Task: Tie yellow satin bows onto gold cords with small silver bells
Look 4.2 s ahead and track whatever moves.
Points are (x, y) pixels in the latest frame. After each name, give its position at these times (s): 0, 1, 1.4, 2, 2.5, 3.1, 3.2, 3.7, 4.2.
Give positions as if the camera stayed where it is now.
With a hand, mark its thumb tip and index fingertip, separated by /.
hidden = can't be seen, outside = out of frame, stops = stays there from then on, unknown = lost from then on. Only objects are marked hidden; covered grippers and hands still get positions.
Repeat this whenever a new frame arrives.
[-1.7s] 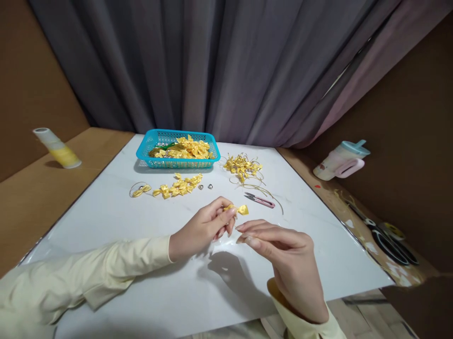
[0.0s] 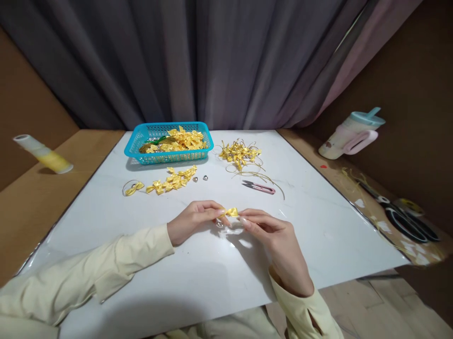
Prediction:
left hand: (225, 211)/(226, 216) (228, 213)/(225, 225) (225, 210)/(228, 218) (226, 211)/(226, 222) (227, 214)/(226, 224) (230, 215)/(227, 227) stops
right hand: (243, 221)/(240, 221) (242, 221)/(240, 224) (236, 227)/(233, 230) (233, 227)/(230, 238) (231, 229)/(228, 240) (234, 229)/(232, 242) (234, 230)/(232, 241) (231, 225)/(230, 237) (231, 226)/(229, 237)

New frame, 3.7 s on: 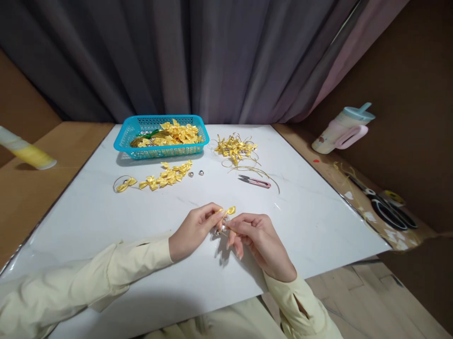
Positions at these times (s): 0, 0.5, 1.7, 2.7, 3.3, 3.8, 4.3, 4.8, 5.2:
yellow satin bow with silver bell on gold cord: (228, 214) (227, 213) (227, 211) (229, 212) (228, 211) (229, 212) (224, 204) (227, 209) (223, 200)
left hand: (226, 212)/(225, 222) (225, 212)/(224, 224) (224, 212)/(223, 223) (225, 212)/(226, 223) (225, 211)/(224, 222) (226, 209)/(221, 223) (220, 203)/(220, 216) (220, 211)/(223, 220) (215, 202)/(216, 214)
right hand: (228, 221)/(227, 232) (228, 222)/(226, 232) (227, 217)/(226, 222) (228, 214)/(233, 219) (246, 203)/(244, 200) (218, 200)/(210, 189) (218, 196)/(213, 183) (217, 200)/(214, 189) (218, 184)/(222, 196)

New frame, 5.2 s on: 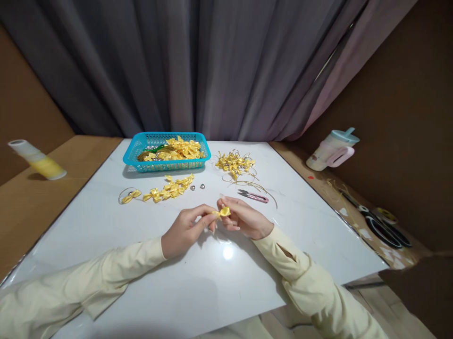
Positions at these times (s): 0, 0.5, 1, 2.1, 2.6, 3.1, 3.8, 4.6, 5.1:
yellow satin bow with silver bell on gold cord: (223, 213) (225, 216) (225, 219) (224, 224) (220, 214) (219, 211) (217, 209) (216, 210) (220, 211)
left hand: (215, 215)/(216, 226) (218, 214)/(217, 229) (218, 219)/(218, 230) (221, 220)/(220, 231) (217, 210)/(219, 218) (217, 208)/(222, 212) (215, 205)/(218, 211) (216, 207)/(216, 217) (218, 210)/(219, 217)
right hand: (219, 197)/(222, 209) (214, 201)/(220, 223) (212, 204)/(214, 229) (215, 199)/(234, 216) (215, 203)/(222, 211) (216, 202)/(220, 208) (221, 195)/(223, 201) (226, 190)/(228, 198) (229, 189)/(233, 193)

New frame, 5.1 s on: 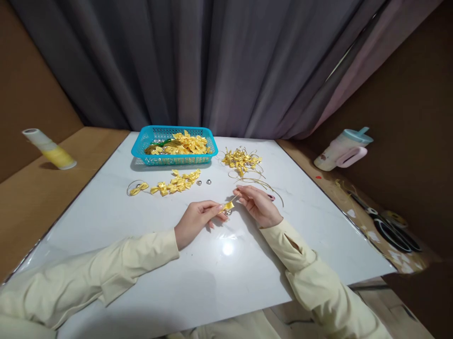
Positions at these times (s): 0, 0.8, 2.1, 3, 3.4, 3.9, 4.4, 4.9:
yellow satin bow with silver bell on gold cord: (227, 207) (223, 205) (223, 203) (220, 203) (222, 202) (223, 201) (222, 200) (227, 206)
left hand: (226, 206)/(226, 213) (224, 202)/(223, 209) (223, 202)/(223, 208) (220, 202)/(221, 208) (222, 201)/(222, 206) (220, 200)/(223, 204) (219, 199)/(222, 202) (225, 204)/(225, 210)
right hand: (237, 186)/(241, 189) (236, 186)/(242, 192) (227, 206)/(226, 214) (225, 213)/(220, 214) (226, 204)/(228, 210) (226, 202)/(233, 206) (228, 202)/(234, 205) (237, 188)/(236, 193)

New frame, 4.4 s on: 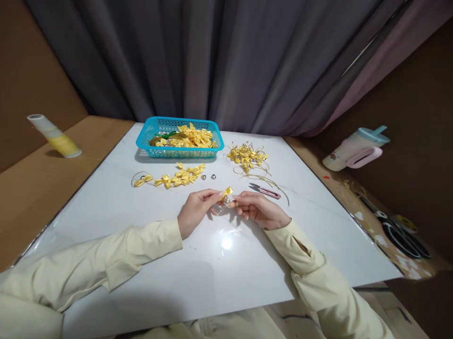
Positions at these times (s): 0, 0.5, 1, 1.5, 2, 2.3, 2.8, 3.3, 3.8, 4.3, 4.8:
yellow satin bow with silver bell on gold cord: (227, 195) (231, 201) (238, 219) (240, 225) (238, 218) (239, 223) (241, 216) (221, 206) (222, 210) (222, 207) (228, 216)
left hand: (224, 194)/(227, 197) (230, 200)/(230, 206) (237, 215)/(237, 222) (238, 221)/(237, 231) (239, 215)/(234, 222) (239, 220)/(235, 227) (239, 215)/(237, 218) (222, 208)/(228, 208) (225, 216)/(234, 210) (226, 198)/(228, 208) (235, 208)/(225, 218)
right hand: (233, 198)/(239, 201) (242, 184)/(241, 189) (238, 185)/(240, 191) (236, 187)/(240, 194) (238, 191)/(237, 190) (239, 191)/(240, 192) (245, 187)/(246, 181) (238, 196)/(236, 188) (220, 218)/(223, 207) (224, 216)/(226, 205) (232, 206)/(236, 199)

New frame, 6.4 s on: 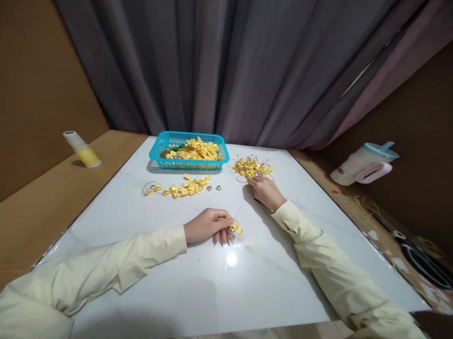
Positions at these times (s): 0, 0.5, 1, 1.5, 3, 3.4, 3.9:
thin gold cord: hidden (259, 185) (243, 210) (263, 191) (235, 214) (236, 216) (235, 235)
left hand: (238, 220)/(232, 230) (235, 219)/(235, 215) (232, 223)/(238, 216) unknown
right hand: (254, 187)/(249, 189) (266, 171)/(263, 173) (249, 191)/(251, 192) (272, 179)/(278, 182) (245, 210)/(243, 211) (247, 220)/(244, 216) (243, 237)/(238, 233)

